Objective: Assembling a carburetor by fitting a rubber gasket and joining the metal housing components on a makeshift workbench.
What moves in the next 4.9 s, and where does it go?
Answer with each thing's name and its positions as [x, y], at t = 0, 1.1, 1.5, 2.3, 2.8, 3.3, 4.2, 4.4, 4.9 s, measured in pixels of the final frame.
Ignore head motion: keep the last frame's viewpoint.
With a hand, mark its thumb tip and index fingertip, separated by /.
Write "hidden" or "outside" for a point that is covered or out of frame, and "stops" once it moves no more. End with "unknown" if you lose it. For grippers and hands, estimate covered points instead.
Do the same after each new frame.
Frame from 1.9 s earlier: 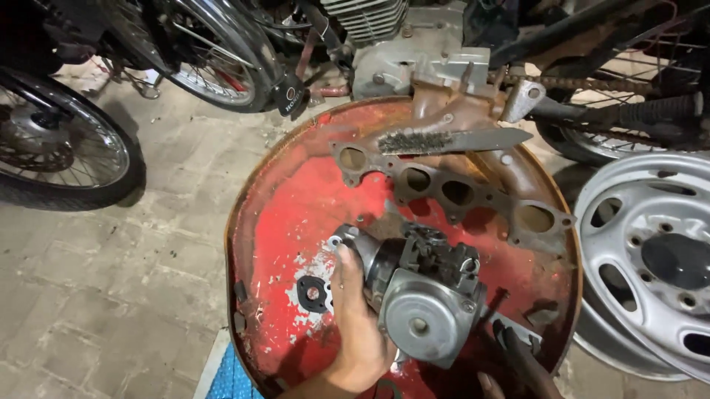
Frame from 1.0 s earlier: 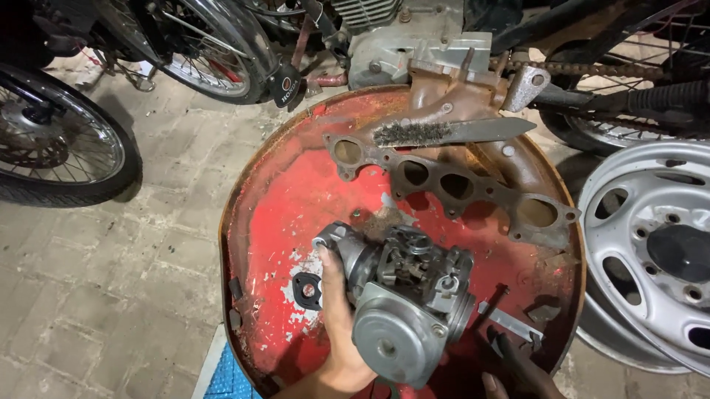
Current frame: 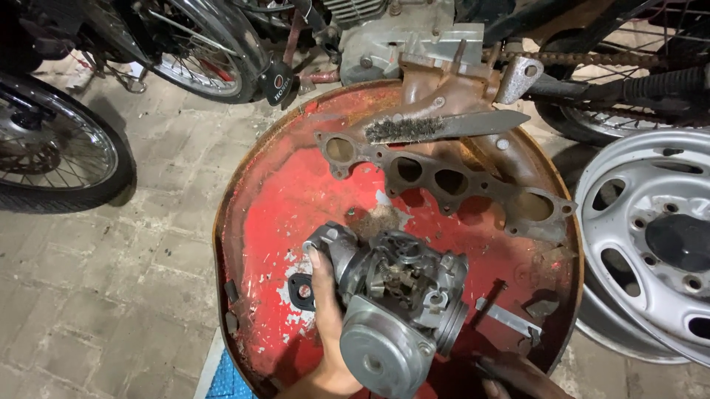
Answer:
silver metal carburetor with intake elbow: [390, 301] [395, 300] [395, 308] [397, 316] [400, 321] [388, 335] [371, 368] stops
left hand: [314, 260]/[364, 243] [321, 255]/[362, 244] [319, 257]/[363, 250] [330, 256]/[375, 249] [338, 258]/[383, 249] [318, 270]/[368, 258] [326, 276]/[382, 269] [325, 273]/[381, 273] [332, 275]/[383, 275]
right hand: [486, 384]/[485, 363] [477, 380]/[477, 364] [475, 381]/[474, 366] [474, 375]/[482, 365] [479, 377]/[484, 365] [481, 378]/[489, 365] [489, 391]/[498, 378] [487, 390]/[499, 377] [494, 392]/[502, 378]

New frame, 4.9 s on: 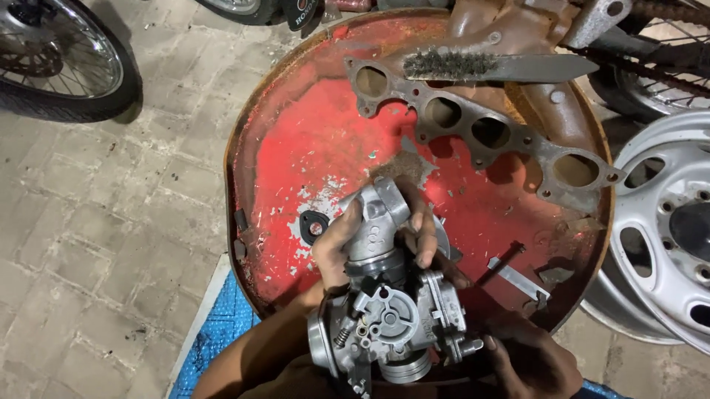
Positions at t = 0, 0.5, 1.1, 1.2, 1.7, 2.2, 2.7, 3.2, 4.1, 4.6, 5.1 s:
silver metal carburetor with intake elbow: [385, 301] [384, 305] [386, 308] [387, 308] [393, 306] [395, 311] [398, 315] [396, 316] [401, 315] [399, 315] [395, 316]
small dark piece of sandpaper: hidden hidden hidden hidden hidden hidden [446, 302] [432, 327] hidden hidden hidden
left hand: [352, 204]/[407, 212] [361, 211]/[412, 215] [364, 213]/[417, 231] [364, 214]/[416, 226] [371, 211]/[418, 214] [387, 221]/[433, 233] [414, 228]/[440, 229] [423, 227]/[453, 241] [425, 226]/[455, 237] [426, 227]/[453, 237] [421, 231]/[451, 240]
right hand: [486, 345]/[497, 334] [493, 340]/[504, 327] [497, 342]/[510, 327] [496, 342]/[510, 327] [496, 343]/[507, 332] [492, 332]/[505, 314] [450, 342]/[447, 321] [443, 355]/[432, 338] [422, 367]/[409, 360] [441, 344]/[431, 340] [415, 353]/[413, 361]

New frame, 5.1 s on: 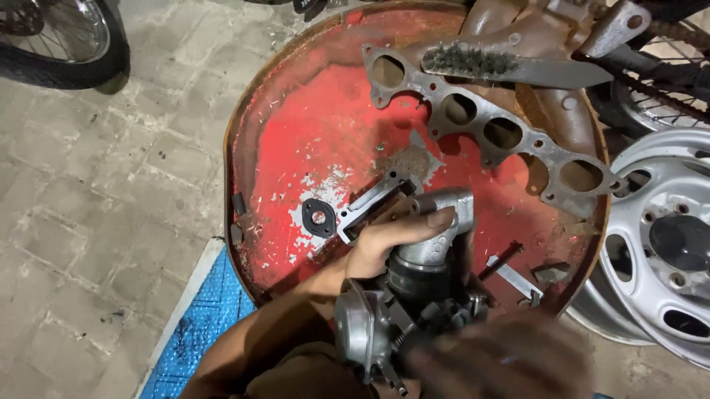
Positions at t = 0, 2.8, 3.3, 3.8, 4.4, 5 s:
left hand: [439, 219]/[467, 231] [403, 198]/[453, 199] [409, 186]/[446, 193] [411, 197]/[459, 200] [409, 198]/[456, 198] [433, 200]/[477, 204]

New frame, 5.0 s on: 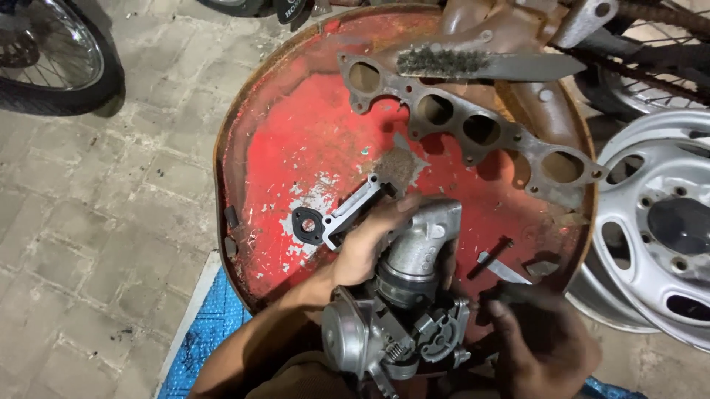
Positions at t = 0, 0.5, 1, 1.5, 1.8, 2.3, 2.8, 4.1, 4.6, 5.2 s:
silver metal carburetor with intake elbow: [399, 310] [397, 316] [390, 312] [392, 318] [391, 318] [391, 317] [392, 315] [391, 319] stops
small dark piece of sandpaper: [488, 301] [453, 230] [452, 235] [451, 223] [454, 226] [455, 226] [452, 236] [450, 215] [448, 239] [458, 236]
left hand: [409, 205]/[454, 205] [415, 214]/[455, 204] [408, 217]/[448, 197] [410, 227]/[451, 204] [408, 226]/[453, 206] [406, 221]/[448, 202] [409, 217]/[450, 205] [404, 224]/[448, 206] [409, 223]/[451, 208] [410, 224]/[454, 214]
right hand: [491, 313]/[510, 296] [450, 243]/[474, 247] [447, 249]/[467, 258] [450, 236]/[479, 252] [448, 247]/[476, 256] [450, 246]/[478, 257] [448, 251]/[477, 260] [449, 229]/[482, 245] [444, 243]/[480, 261] [448, 247]/[474, 263]

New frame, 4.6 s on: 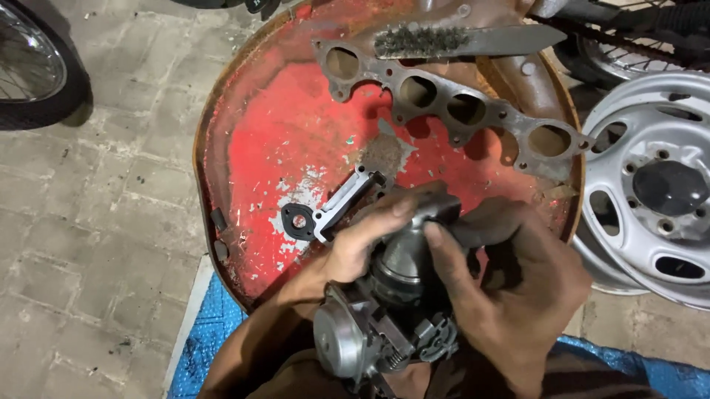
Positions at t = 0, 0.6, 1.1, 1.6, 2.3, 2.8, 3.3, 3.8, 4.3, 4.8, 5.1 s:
small dark piece of sandpaper: [438, 224] [448, 220] [446, 224] [448, 215] [444, 216] [425, 216] [426, 217] [424, 222] [448, 243] [450, 219] [443, 195]
right hand: [434, 229]/[471, 244] [439, 232]/[466, 246] [441, 231]/[470, 241] [442, 217]/[472, 214] [436, 214]/[467, 211] [423, 215]/[448, 204] [436, 215]/[455, 203] [438, 205]/[451, 207] [455, 247]/[471, 245] [444, 226]/[461, 213] [446, 234]/[438, 196]

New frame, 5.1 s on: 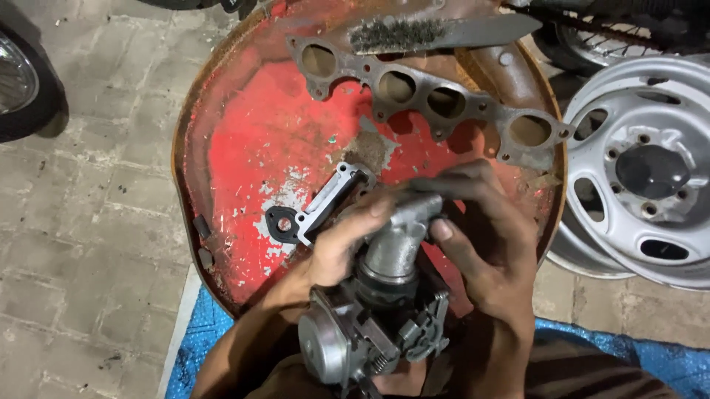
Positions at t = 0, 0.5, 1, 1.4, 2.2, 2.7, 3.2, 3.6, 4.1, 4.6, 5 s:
small dark piece of sandpaper: [427, 186] [432, 190] [435, 191] [437, 193] [434, 187] [435, 190] [447, 179] [469, 232] [433, 230] [418, 242] [390, 247]
left hand: [384, 208]/[424, 189] [382, 213]/[425, 187] [381, 211]/[418, 187] [387, 208]/[431, 185] [399, 206]/[440, 194] [400, 206]/[451, 196] [396, 204]/[436, 190] [398, 204]/[433, 187] [400, 201]/[434, 191] [408, 208]/[444, 205] [412, 208]/[438, 207]
right hand: [431, 226]/[422, 188] [437, 215]/[427, 191] [441, 210]/[433, 194] [438, 215]/[429, 190] [446, 195]/[448, 211] [438, 207]/[437, 199] [454, 181]/[463, 190] [483, 227]/[488, 216] [432, 239]/[464, 239] [414, 268]/[427, 263] [406, 275]/[410, 245]

